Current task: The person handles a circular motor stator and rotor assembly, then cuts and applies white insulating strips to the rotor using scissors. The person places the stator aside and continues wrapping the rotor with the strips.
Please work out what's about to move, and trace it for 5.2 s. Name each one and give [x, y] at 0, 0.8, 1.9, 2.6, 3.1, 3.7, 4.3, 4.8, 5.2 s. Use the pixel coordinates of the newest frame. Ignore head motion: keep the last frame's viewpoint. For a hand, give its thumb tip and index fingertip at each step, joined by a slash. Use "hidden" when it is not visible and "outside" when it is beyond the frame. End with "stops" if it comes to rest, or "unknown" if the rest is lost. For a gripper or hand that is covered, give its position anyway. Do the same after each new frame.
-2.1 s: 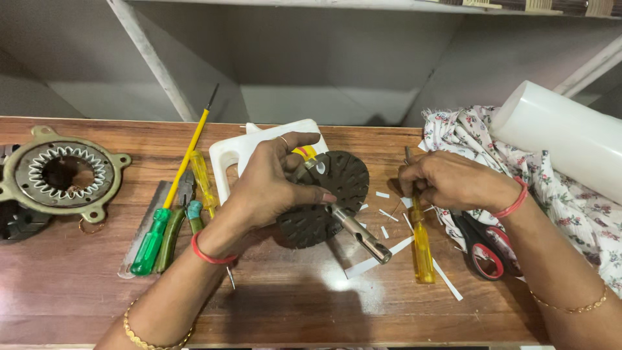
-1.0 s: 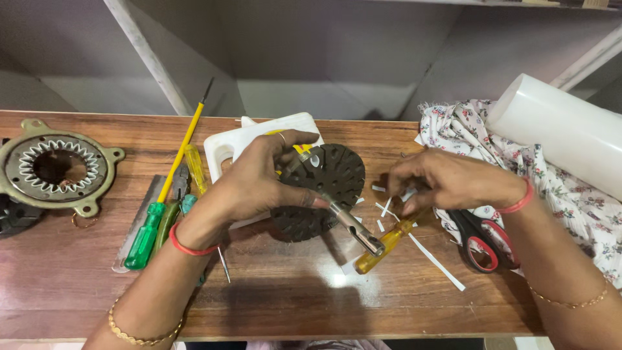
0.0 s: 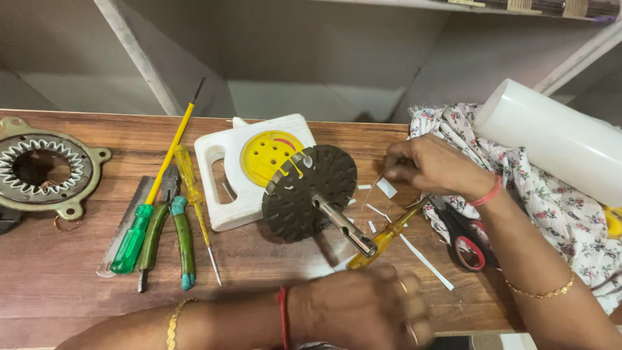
roll of white insulating sheet: [556, 140] [556, 140] [556, 140] [556, 140] [567, 150] [381, 142] [368, 133] [426, 111] [438, 131]
small white insulation piece: [387, 188] [390, 188] [375, 193] [370, 174] hidden hidden hidden hidden hidden
left hand: [403, 341]/[406, 324] [373, 306]/[388, 290] [394, 321]/[418, 307] [362, 180]/[372, 152] [362, 179]/[372, 150] [349, 160]/[350, 156] [369, 187]/[359, 184] [365, 169]/[357, 168] [367, 179]/[360, 174]
right hand: [390, 183]/[388, 174] [394, 201]/[394, 181] [380, 191]/[374, 179] [378, 176]/[377, 165] [483, 101]/[529, 73] [452, 131]/[452, 130] [424, 166]/[419, 138] [482, 129]/[477, 115] [483, 119]/[489, 106]

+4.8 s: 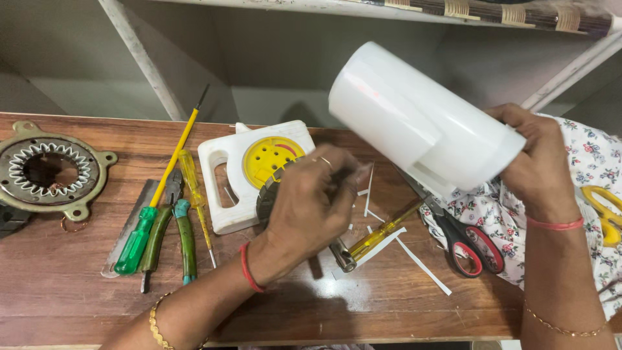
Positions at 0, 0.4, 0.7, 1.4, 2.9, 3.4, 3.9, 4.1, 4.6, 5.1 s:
roll of white insulating sheet: [424, 117] [434, 137] [437, 126] [404, 133] [414, 141] [414, 141] [416, 136] [418, 136] [439, 132] [456, 161]
left hand: [363, 173]/[355, 173] [364, 183]/[358, 178] [364, 180]/[355, 176] [349, 177]/[349, 173] [357, 192]/[369, 159] [364, 195]/[374, 166] [370, 165]/[360, 158] [360, 147]/[341, 140] [374, 129]/[372, 125] [374, 180]/[371, 170]
right hand: [478, 134]/[474, 121] [478, 125]/[485, 112] [510, 107]/[503, 105] [481, 145]/[473, 130] [382, 185]/[382, 178] [374, 177]/[370, 173] [380, 178]/[371, 164] [378, 181]/[368, 161] [386, 167]/[387, 155] [386, 176]/[391, 164]

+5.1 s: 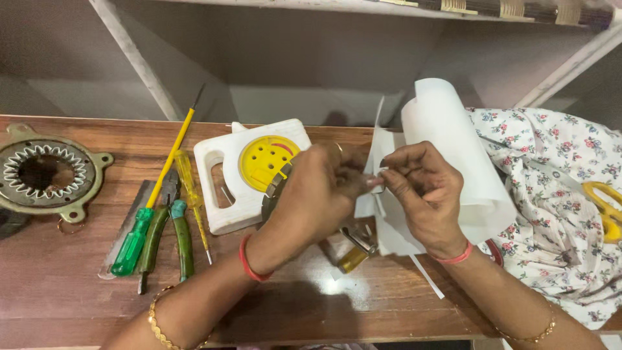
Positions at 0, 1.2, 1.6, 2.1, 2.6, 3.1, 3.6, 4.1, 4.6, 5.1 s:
roll of white insulating sheet: [454, 160] [423, 165] [423, 167] [435, 151] [453, 153] [462, 161] [458, 163] [450, 162] stops
small white insulation piece: [378, 184] [379, 192] [377, 189] [378, 195] [384, 194] [389, 197] [382, 201] [380, 198] stops
left hand: [371, 179]/[368, 169] [373, 187]/[376, 165] [371, 189]/[373, 153] [375, 190]/[364, 137] [376, 195]/[358, 138] [380, 186]/[380, 162] [387, 187]/[384, 197] [383, 186]/[378, 196] [387, 190]/[381, 197] [383, 186]/[385, 187]
right hand: [384, 175]/[388, 163] [426, 191]/[425, 187] [390, 203]/[371, 227] [428, 195]/[394, 185] [407, 190]/[403, 182] [404, 192]/[403, 184] [399, 194]/[394, 189] [396, 202]/[393, 190] stops

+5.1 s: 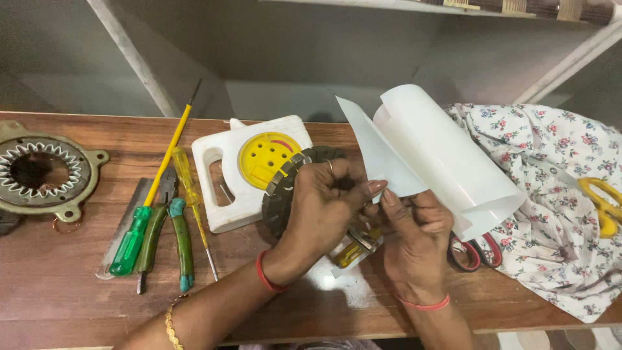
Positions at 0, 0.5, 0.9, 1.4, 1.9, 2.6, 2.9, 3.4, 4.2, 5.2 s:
roll of white insulating sheet: [447, 158] [442, 161] [439, 160] [413, 152] [411, 155] [417, 153] [416, 155] [422, 157] [419, 150] [409, 151]
black and red scissors: [466, 246] [466, 246] [466, 246] [466, 246] [466, 246] [466, 246] [455, 233] [478, 241] [443, 296] [409, 259]
yellow-handled scissors: [583, 191] [583, 191] [583, 191] [583, 191] [572, 193] [559, 196] [541, 183] stops
small white insulation piece: [377, 192] [375, 193] [374, 187] [369, 185] [366, 186] [366, 185] hidden hidden hidden hidden
left hand: [379, 183]/[381, 184] [377, 185]/[378, 188] [375, 186]/[376, 181] [366, 185]/[367, 188] [371, 182]/[369, 182] [369, 181]/[360, 190] [371, 181]/[363, 190] [370, 182]/[364, 187] [363, 172]/[359, 175] [367, 183]/[365, 187]
right hand: [390, 197]/[390, 188] [385, 198]/[383, 190] [383, 197]/[381, 193] [460, 244]/[450, 231] [523, 167]/[527, 151] [497, 171]/[491, 142] [458, 239]/[475, 229] [492, 262]/[499, 236] [453, 307]/[436, 280] [433, 313]/[385, 280]

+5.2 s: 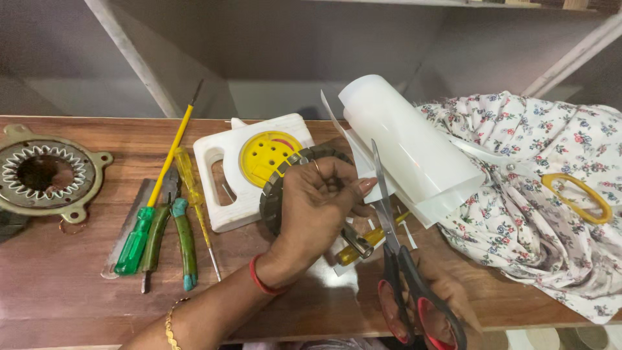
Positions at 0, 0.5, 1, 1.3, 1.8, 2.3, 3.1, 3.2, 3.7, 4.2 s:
roll of white insulating sheet: [410, 149] [409, 150] [417, 151] [424, 152] [433, 157] [433, 153] [435, 148] [435, 147] [434, 149] [429, 151]
black and red scissors: [398, 258] [399, 256] [399, 255] [398, 254] [394, 265] [392, 265] [392, 256] [391, 257] [392, 246] [390, 240]
left hand: [368, 181]/[366, 185] [369, 182]/[366, 187] [369, 183]/[361, 165] [368, 184]/[346, 121] [373, 196]/[360, 119] [375, 197]/[360, 115] [373, 210]/[358, 123] [372, 210]/[359, 123] [377, 208]/[357, 119] [347, 198]/[361, 173]
right hand: [435, 311]/[388, 278] [431, 305]/[397, 276] [428, 300]/[398, 271] [451, 284]/[402, 263] [408, 292]/[396, 276] [417, 298]/[394, 282] [393, 291]/[387, 286] [382, 283]/[387, 287] [406, 304]/[371, 275] [390, 269]/[381, 250]

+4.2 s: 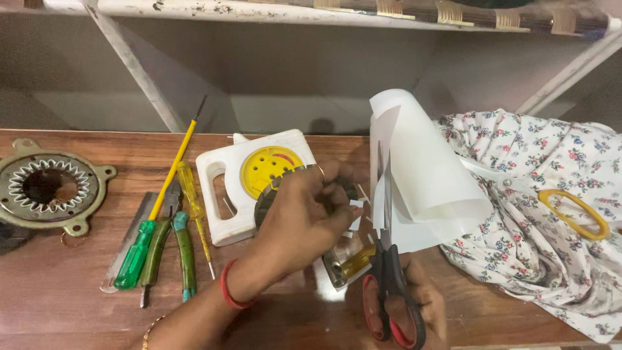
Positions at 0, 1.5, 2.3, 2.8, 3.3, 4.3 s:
roll of white insulating sheet: [427, 165] [419, 160] [416, 161] [415, 164] [431, 149] [418, 147]
black and red scissors: [387, 254] [380, 258] [380, 249] [380, 253] [380, 253] [374, 254]
left hand: [346, 210]/[360, 185] [353, 162]/[352, 162] [342, 170]/[333, 144] [343, 174]/[334, 142] [344, 175]/[335, 147] [343, 156]/[341, 157]
right hand: [388, 280]/[380, 261] [388, 311]/[371, 276] [399, 297]/[372, 257] [398, 298]/[374, 277] [388, 292]/[374, 272] [374, 291]/[370, 272]

